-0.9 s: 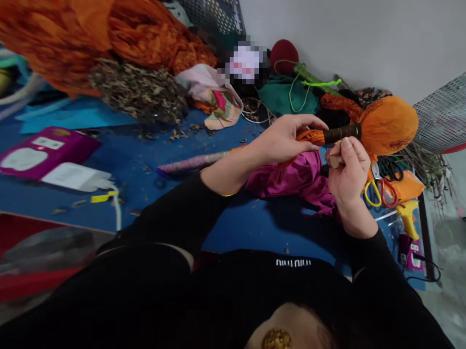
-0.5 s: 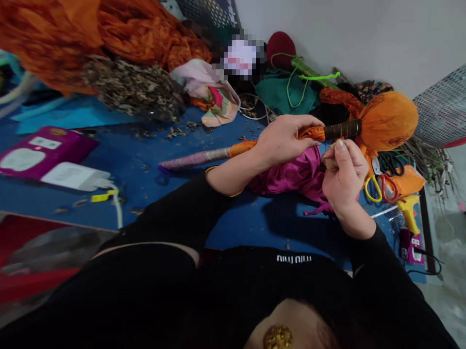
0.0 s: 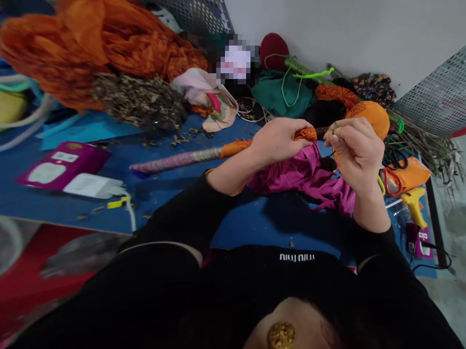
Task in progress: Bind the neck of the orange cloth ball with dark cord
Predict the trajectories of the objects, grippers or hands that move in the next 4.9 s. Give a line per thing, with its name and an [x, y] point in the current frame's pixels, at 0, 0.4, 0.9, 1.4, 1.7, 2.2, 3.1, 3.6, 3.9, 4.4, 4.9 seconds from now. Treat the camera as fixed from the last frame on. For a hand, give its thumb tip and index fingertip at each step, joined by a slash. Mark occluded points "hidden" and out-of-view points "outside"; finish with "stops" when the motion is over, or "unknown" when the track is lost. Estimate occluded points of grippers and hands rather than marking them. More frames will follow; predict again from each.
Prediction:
stick with orange cloth ball: [307, 134] [309, 138] [312, 141] [318, 144] [318, 144] [305, 138] [300, 118] [307, 128] [307, 131] [307, 140] [307, 141]
dark cord: [328, 135] [329, 146] [327, 140] [332, 140] [331, 140] [340, 140] [312, 124] [322, 127] [321, 131] [323, 140] [325, 140]
left hand: [307, 142]/[313, 134] [310, 146]/[315, 141] [308, 149]/[315, 142] [307, 151]/[320, 136] [308, 150]/[317, 140] [299, 145]/[307, 135] [306, 132]/[304, 116] [313, 138]/[312, 124] [308, 138]/[309, 130] [307, 147]/[309, 141] [310, 146]/[310, 141]
right hand: [333, 136]/[327, 151] [337, 133]/[327, 148] [331, 114]/[318, 132] [334, 112]/[322, 130] [330, 110]/[323, 128] [390, 100]/[387, 122] [320, 145]/[309, 151] [332, 130]/[318, 149] [324, 132]/[312, 153] [328, 125]/[319, 143] [332, 112]/[321, 128]

